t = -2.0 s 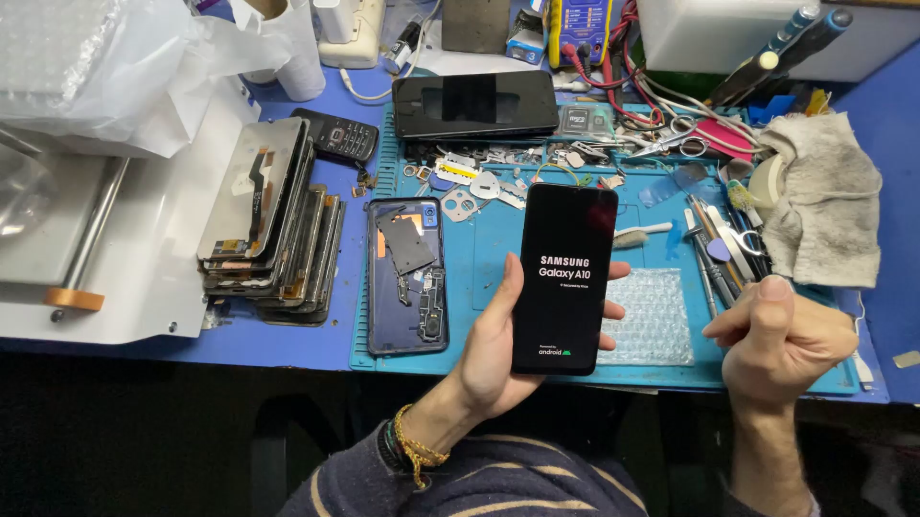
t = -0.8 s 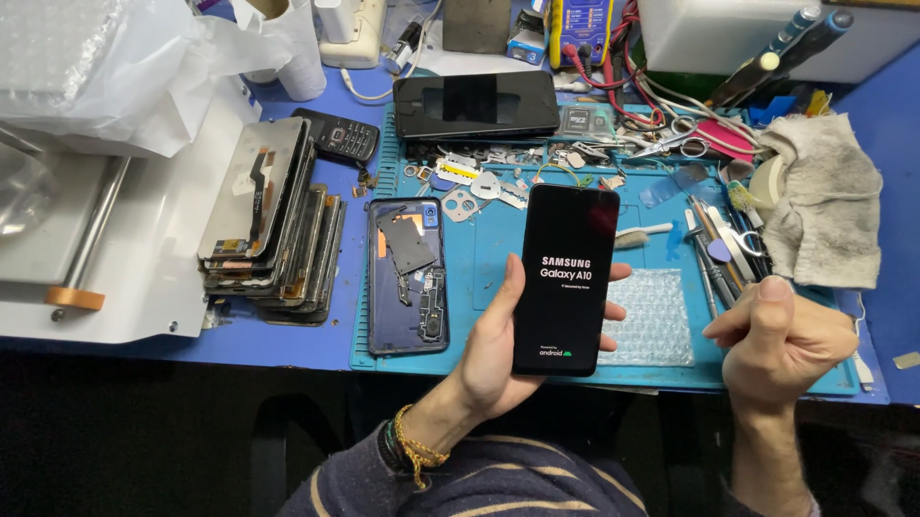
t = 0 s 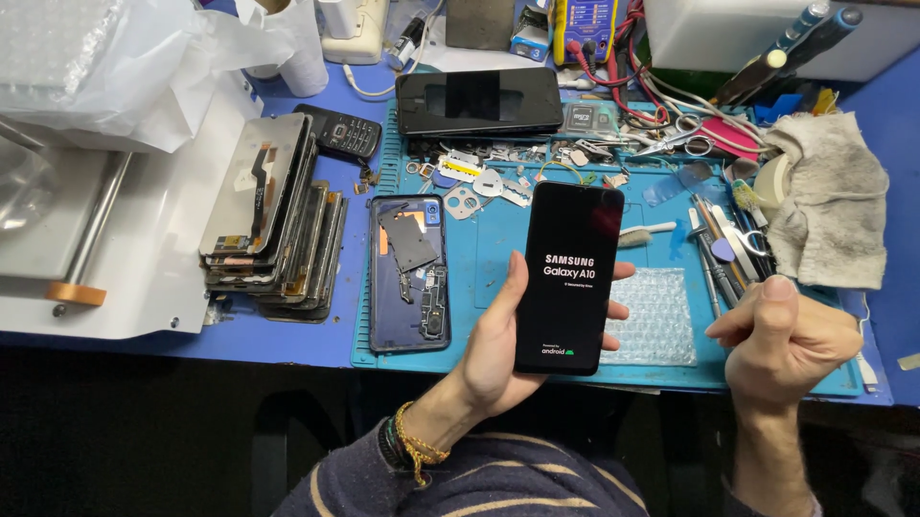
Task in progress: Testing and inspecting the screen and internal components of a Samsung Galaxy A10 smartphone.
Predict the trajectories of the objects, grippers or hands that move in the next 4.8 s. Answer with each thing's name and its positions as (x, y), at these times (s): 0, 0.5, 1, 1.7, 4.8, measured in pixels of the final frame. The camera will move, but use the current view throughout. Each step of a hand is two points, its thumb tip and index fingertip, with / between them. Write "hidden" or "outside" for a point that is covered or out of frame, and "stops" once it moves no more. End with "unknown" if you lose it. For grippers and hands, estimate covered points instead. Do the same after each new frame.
left hand: (513, 247)/(611, 246) (511, 248)/(610, 245) (509, 246)/(609, 245) (510, 249)/(610, 247) (522, 258)/(616, 265)
right hand: (785, 277)/(722, 329) (781, 277)/(719, 328) (783, 276)/(721, 329) (782, 278)/(720, 330) (877, 366)/(834, 377)

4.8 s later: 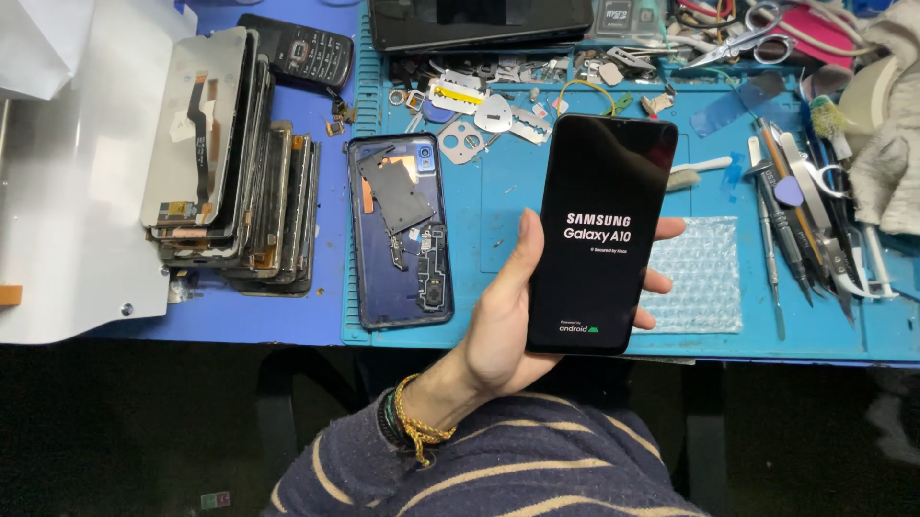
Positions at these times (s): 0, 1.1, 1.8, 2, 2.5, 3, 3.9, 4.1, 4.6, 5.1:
black Samsung Galaxy A10 smartphone: (598, 234) (585, 262) (584, 260) (586, 257) (588, 257) (589, 255) (590, 258) (590, 258) (590, 260) (588, 253)
left hand: (524, 204)/(645, 209) (508, 218)/(647, 222) (512, 217)/(649, 215) (511, 214)/(655, 226) (513, 212)/(656, 226) (515, 211)/(653, 219) (514, 215)/(652, 213) (514, 215)/(652, 214) (515, 216)/(653, 213) (511, 217)/(645, 207)
right hand: outside/(877, 324) (732, 288)/(710, 288) (721, 282)/(706, 284) (721, 280)/(706, 281) (720, 282)/(705, 283) (722, 280)/(706, 282) (722, 284)/(707, 285) (722, 283)/(706, 284) (722, 284)/(706, 285) (721, 280)/(709, 293)

